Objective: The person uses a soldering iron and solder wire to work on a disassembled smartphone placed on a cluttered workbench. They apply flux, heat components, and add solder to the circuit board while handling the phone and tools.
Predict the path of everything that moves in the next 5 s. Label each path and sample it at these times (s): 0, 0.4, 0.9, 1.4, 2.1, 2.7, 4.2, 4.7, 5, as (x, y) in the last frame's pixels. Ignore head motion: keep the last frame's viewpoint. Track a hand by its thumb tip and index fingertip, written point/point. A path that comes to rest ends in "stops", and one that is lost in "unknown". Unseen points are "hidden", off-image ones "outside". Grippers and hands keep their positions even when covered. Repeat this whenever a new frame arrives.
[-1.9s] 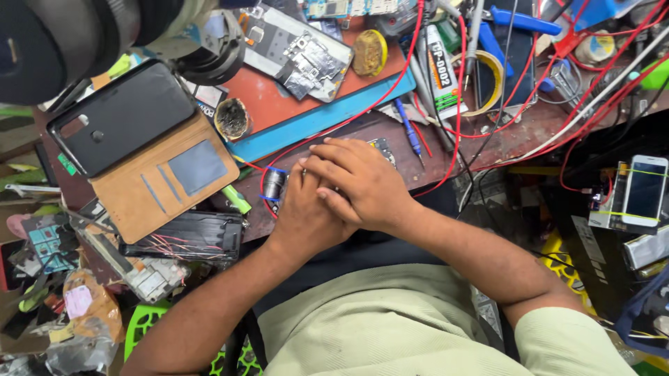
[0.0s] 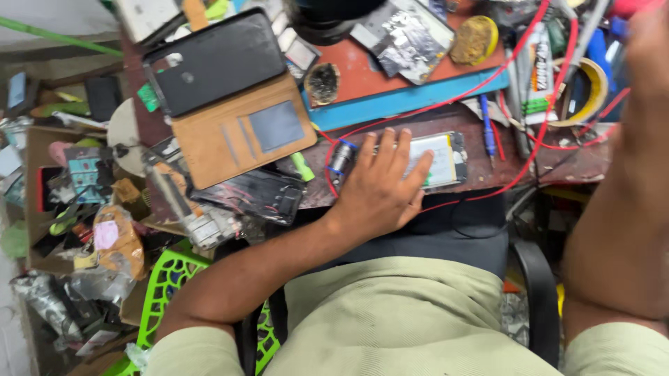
small red wire spool with green-white label: hidden (460, 171) (442, 192) (427, 212) (432, 204) (423, 196) (394, 130) (385, 129) (381, 128)
left hand: (418, 194)/(426, 150) (448, 206)/(440, 151) (445, 209)/(452, 173) (441, 222)/(458, 197) (447, 217)/(451, 183) (453, 216)/(455, 178) (424, 148)/(423, 126) (399, 138)/(411, 120) (397, 146)/(403, 129)
right hand: (613, 20)/outside (489, 181)/(506, 129) (489, 189)/(499, 135) (456, 212)/(448, 187) (474, 173)/(465, 174) (526, 149)/(527, 157) (509, 138)/(520, 136) (533, 143)/(550, 131) (644, 170)/(647, 151)

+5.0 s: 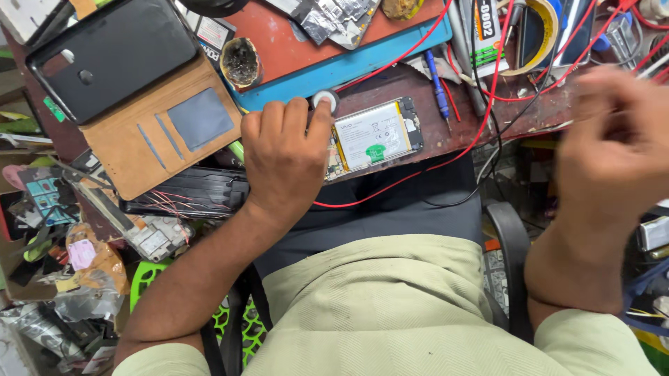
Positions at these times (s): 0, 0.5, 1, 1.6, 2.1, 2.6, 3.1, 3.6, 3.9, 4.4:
blue precision screwdriver: (438, 87) (438, 86) (494, 75) outside (463, 140) (515, 171) (501, 157) (496, 156) (497, 152) (494, 135)
round yellow flux tin: (402, 6) (402, 6) (402, 6) (403, 5) (391, 178) (392, 173) (392, 181) stops
left hand: (321, 118)/(324, 98) (320, 129)/(321, 110) (274, 128)/(277, 109) (312, 149)/(311, 136) (376, 220)/(388, 138) (381, 192)/(400, 128) (389, 198)/(406, 134) stops
right hand: (587, 107)/(588, 85) (441, 113)/(451, 93) (514, 96)/(482, 73) (419, 2)/(459, 9) (419, 166)/(458, 161) (478, 185)/(498, 163) (468, 170)/(494, 151) (462, 167)/(483, 148) (465, 166)/(486, 147) (483, 147)/(496, 135)

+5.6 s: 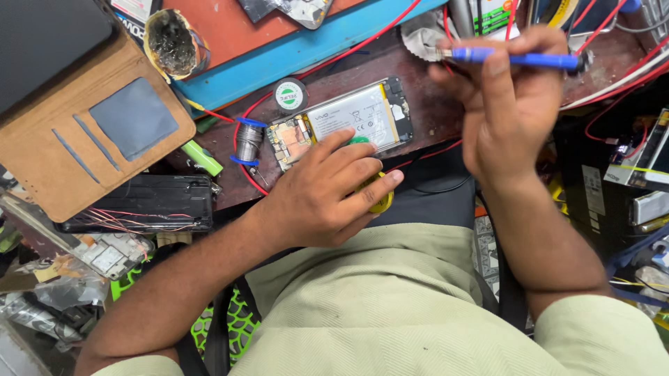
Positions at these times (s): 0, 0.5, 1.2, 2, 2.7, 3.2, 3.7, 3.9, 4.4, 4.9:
blue precision screwdriver: (510, 59) (463, 129) (455, 128) (447, 133) (446, 132) (463, 135) (448, 169) (445, 167) (455, 156) (459, 153)
round yellow flux tin: (378, 194) (370, 171) (368, 164) (367, 166) (367, 167) (363, 160) (357, 136) (360, 138) (369, 147) (370, 145)
left hand: (380, 207)/(399, 176) (372, 201)/(385, 142) (372, 193)/(385, 134) (370, 196)/(383, 138) (370, 195)/(382, 137) (365, 193)/(371, 126) (359, 172)/(356, 108) (361, 172)/(360, 107) (371, 182)/(373, 122) unknown
right hand: (494, 59)/(512, 53) (428, 117)/(464, 116) (421, 115)/(459, 116) (413, 116)/(450, 124) (413, 114)/(451, 125) (430, 122)/(478, 124) (411, 170)/(453, 158) (403, 167)/(443, 158) (419, 160)/(458, 144) (423, 158)/(462, 142)

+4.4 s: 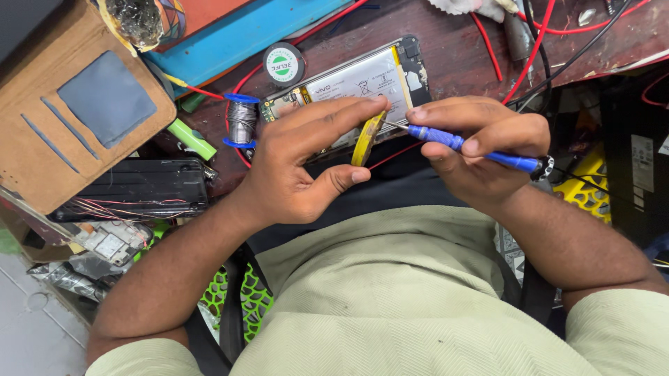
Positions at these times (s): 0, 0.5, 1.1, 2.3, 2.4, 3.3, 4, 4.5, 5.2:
blue precision screwdriver: (473, 148) (478, 145) (540, 104) (500, 123) (499, 125) (480, 163) (489, 153) (517, 132) (485, 153)
right hand: (429, 152)/(477, 133) (433, 150)/(483, 131) (485, 94)/(553, 89) (452, 107)/(496, 116) (451, 108)/(495, 117) (434, 157)/(492, 153) (446, 155)/(501, 138) (470, 124)/(524, 122) (449, 131)/(488, 150)

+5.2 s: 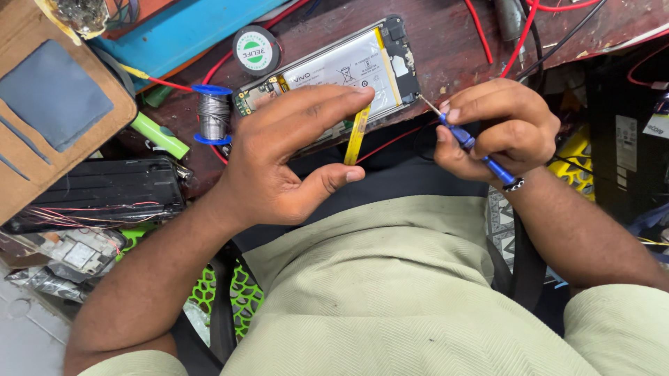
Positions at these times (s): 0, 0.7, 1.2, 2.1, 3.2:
blue precision screwdriver: (474, 146) (465, 148) (470, 151) (476, 151) (560, 167)
round yellow flux tin: (359, 133) (357, 137) (354, 140) (355, 138) (158, 180)
left hand: (360, 178)/(358, 101) (358, 180)/(357, 106) (359, 183)/(355, 110) (357, 181)/(356, 109) (237, 220)/(92, 197)
right hand: (436, 124)/(477, 144) (430, 122)/(469, 148) (436, 122)/(467, 150) (438, 124)/(468, 149) (494, 166)/(497, 138)

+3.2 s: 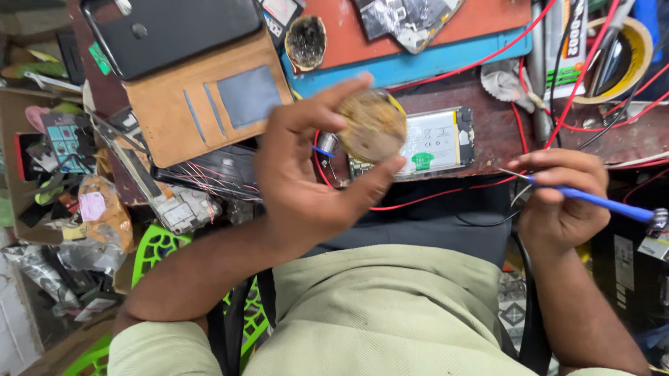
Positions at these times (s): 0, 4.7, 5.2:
blue precision screwdriver: (587, 197) (507, 135) (507, 135)
round yellow flux tin: (371, 125) (343, 55) (343, 55)
left hand: (393, 166)/(341, 122) outside outside

